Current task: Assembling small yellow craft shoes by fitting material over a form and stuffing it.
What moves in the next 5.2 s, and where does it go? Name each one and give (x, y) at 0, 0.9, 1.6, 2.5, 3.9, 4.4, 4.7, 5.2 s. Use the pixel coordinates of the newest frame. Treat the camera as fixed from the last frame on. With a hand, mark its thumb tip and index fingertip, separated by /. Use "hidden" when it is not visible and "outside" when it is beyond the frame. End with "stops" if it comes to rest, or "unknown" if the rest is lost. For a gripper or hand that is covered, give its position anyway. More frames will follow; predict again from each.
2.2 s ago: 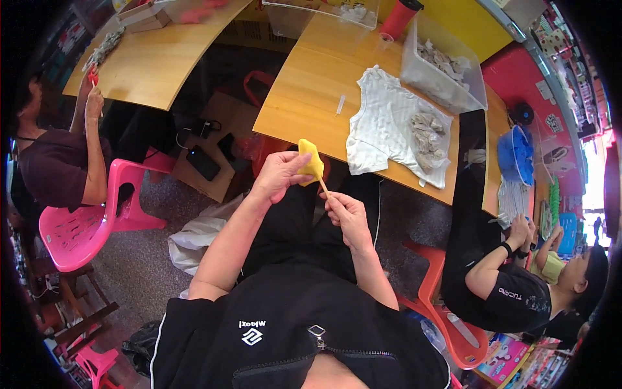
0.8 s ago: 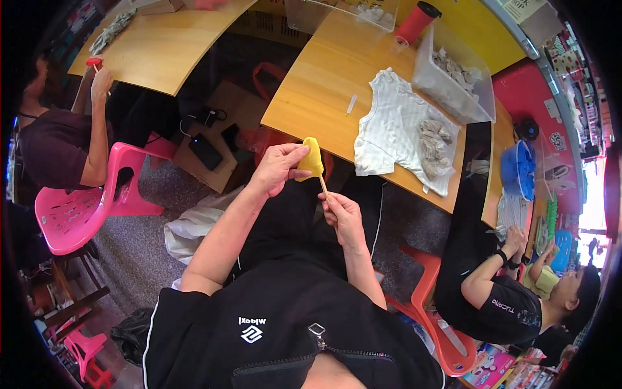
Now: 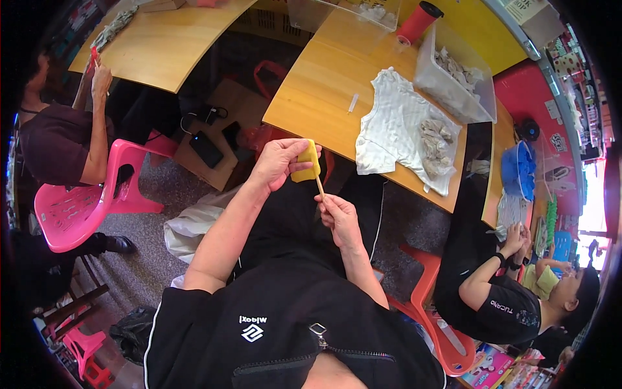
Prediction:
small yellow craft shoe: (307, 161) (308, 162) (310, 160) (320, 158) (314, 164) (312, 156) stops
left hand: (303, 139)/(313, 142) (313, 153)/(316, 155) (301, 140)/(302, 142) (303, 172)/(306, 168) (318, 157)/(321, 161) (301, 137)/(314, 141) (303, 143)/(314, 148) (307, 145)/(314, 150)
right hand: (326, 198)/(316, 198) (327, 202)/(318, 203) (335, 201)/(332, 196) (339, 198)/(328, 196) (326, 202)/(319, 199) (326, 195)/(315, 203) stops

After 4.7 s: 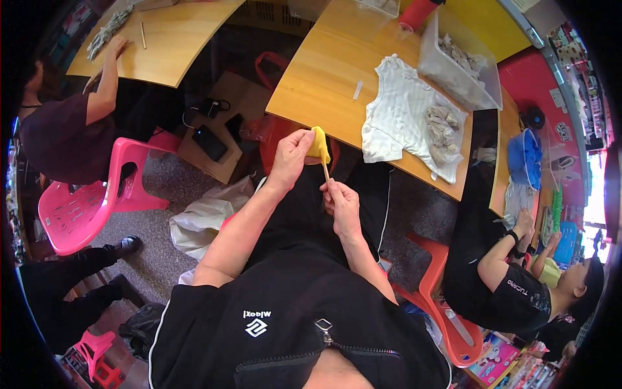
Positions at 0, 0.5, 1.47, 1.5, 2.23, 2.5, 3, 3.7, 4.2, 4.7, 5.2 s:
small yellow craft shoe: (320, 145) (316, 146) (310, 148) (310, 148) (288, 148) (286, 161) (273, 180) (281, 179) stops
thin wooden stick: (326, 172) (325, 173) (320, 176) (320, 175) (324, 169) (398, 111) (388, 105) stops
small clear packet of gray filling: hidden hidden hidden hidden hidden hidden (436, 149) (436, 156) (410, 121) (400, 126) (424, 127)
left hand: (309, 131)/(319, 137) (313, 134)/(320, 138) (304, 135)/(313, 140) (304, 136)/(313, 141) (282, 138)/(288, 142) (279, 151)/(287, 154) (266, 168)/(274, 170) (274, 170)/(281, 172) stops
right hand: (332, 181)/(324, 190) (331, 183)/(322, 193) (327, 183)/(319, 192) (327, 182)/(319, 192) (345, 188)/(341, 194) (395, 135)/(391, 131) (442, 158)/(440, 150) (437, 163)/(442, 158) (435, 131)/(437, 125) (406, 127)/(413, 128) (436, 121)/(428, 117)

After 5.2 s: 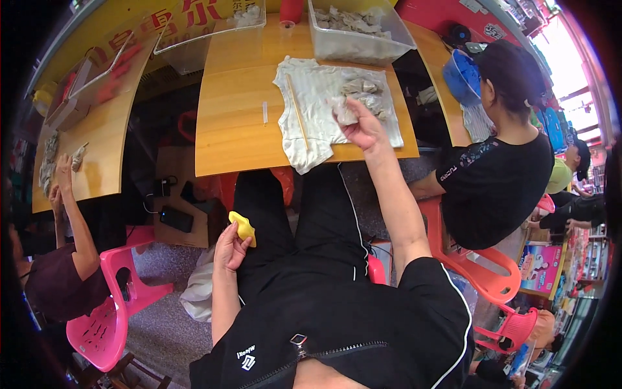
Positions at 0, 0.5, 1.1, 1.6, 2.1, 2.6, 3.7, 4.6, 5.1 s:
small yellow craft shoe: (243, 229) (242, 228) (243, 228) (245, 227) (279, 185) (298, 198) (256, 200) (260, 203) (262, 204)
small clear packet of gray filling: (344, 110) (352, 115) (354, 101) (342, 96) (298, 152) (290, 168) (284, 207) (294, 206) (294, 210)
left hand: (233, 223)/(241, 220) (232, 223)/(240, 220) (234, 223)/(242, 220) (234, 222)/(242, 220) (267, 181)/(281, 176) (291, 197)/(299, 199) (242, 193)/(253, 192) (260, 204)/(260, 197) (264, 205)/(263, 198)
right hand: (352, 98)/(343, 98) (355, 108)/(349, 104) (373, 92)/(349, 89) (362, 93)/(345, 84) (313, 143)/(292, 127) (300, 165)/(282, 163) (278, 209)/(274, 202) (287, 207)/(284, 201) (287, 209)/(284, 204)

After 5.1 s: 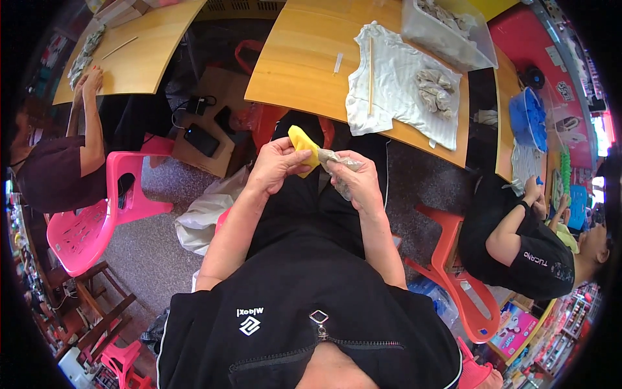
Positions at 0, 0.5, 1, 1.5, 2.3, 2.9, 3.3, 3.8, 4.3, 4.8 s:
small yellow craft shoe: (305, 149) (303, 147) (307, 145) (307, 146) (306, 159) (325, 147) (326, 152) (319, 155) (308, 152) (302, 150)
small clear packet of gray filling: (337, 166) (334, 168) (337, 168) (334, 173) (334, 169) (340, 162) (346, 161) (332, 182) (323, 167) (314, 179)
left hand: (308, 150)/(308, 144) (307, 150)/(308, 142) (316, 153)/(315, 145) (317, 154)/(317, 149) (315, 160)/(315, 154) (321, 160)/(317, 157) (326, 152)/(322, 142) (323, 158)/(319, 142) (310, 161)/(313, 151) (305, 156)/(307, 151)
right hand: (330, 163)/(329, 157) (326, 163)/(325, 158) (326, 164)/(324, 160) (326, 167)/(321, 162) (324, 165)/(324, 159) (330, 160)/(332, 156) (336, 159)/(337, 154) (331, 158)/(323, 158) (317, 162)/(315, 154) (317, 159)/(306, 161)

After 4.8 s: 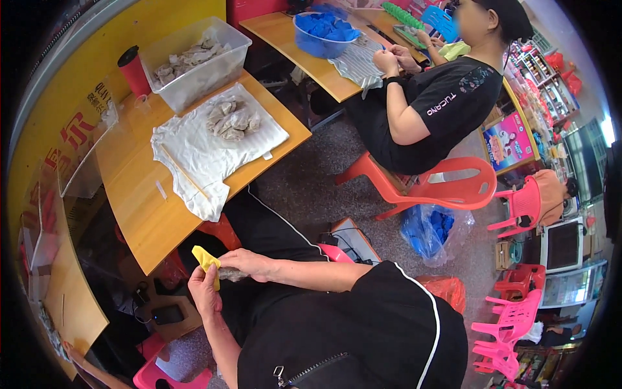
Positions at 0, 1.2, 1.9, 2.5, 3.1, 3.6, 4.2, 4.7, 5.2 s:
small yellow craft shoe: (207, 264) (204, 263) (216, 265) (207, 263) (209, 263) (216, 282) (207, 270) (205, 268) (198, 258)
small clear packet of gray filling: (231, 273) (226, 264) (236, 270) (227, 270) (229, 273) (222, 275) (210, 248) stops
left hand: (212, 265)/(211, 260) (199, 258)/(199, 254) (215, 264)/(216, 260) (209, 265)/(211, 260) (219, 264)/(222, 259) (211, 268)/(217, 262) (208, 264)/(209, 261) (193, 261)/(201, 259) (212, 265)/(204, 264)
right hand: (217, 261)/(214, 269) (213, 251)/(205, 255) (225, 262)/(219, 259) (215, 255)/(209, 263) (214, 266)/(210, 256) (229, 277)/(204, 277) (211, 256)/(206, 248) (213, 262)/(208, 249) (210, 254)/(208, 243)

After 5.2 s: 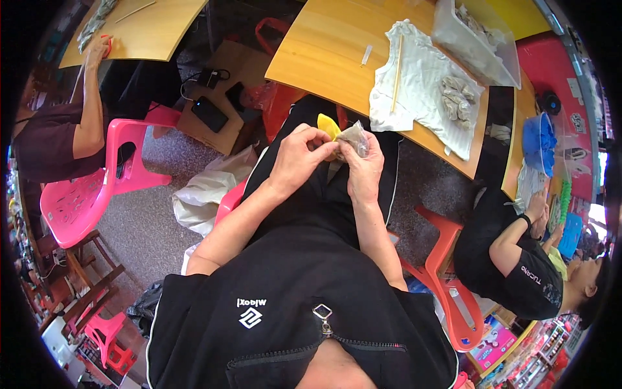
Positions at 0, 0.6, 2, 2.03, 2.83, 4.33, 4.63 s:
small yellow craft shoe: (328, 129) (339, 122) (328, 130) (329, 130) (327, 147) (324, 139) (326, 140)
small clear packet of gray filling: (352, 140) (346, 148) (340, 150) (340, 150) (345, 152) (333, 153) (337, 153)
left hand: (332, 148)/(325, 138) (335, 139)/(332, 134) (333, 146)/(328, 142) (333, 147)/(329, 143) (334, 156)/(335, 145) stops
right hand: (342, 141)/(350, 133) (340, 148)/(342, 137) (335, 153)/(333, 148) (336, 153)/(333, 147) (337, 142)/(339, 137) (335, 147)/(331, 143) (341, 145)/(344, 141)

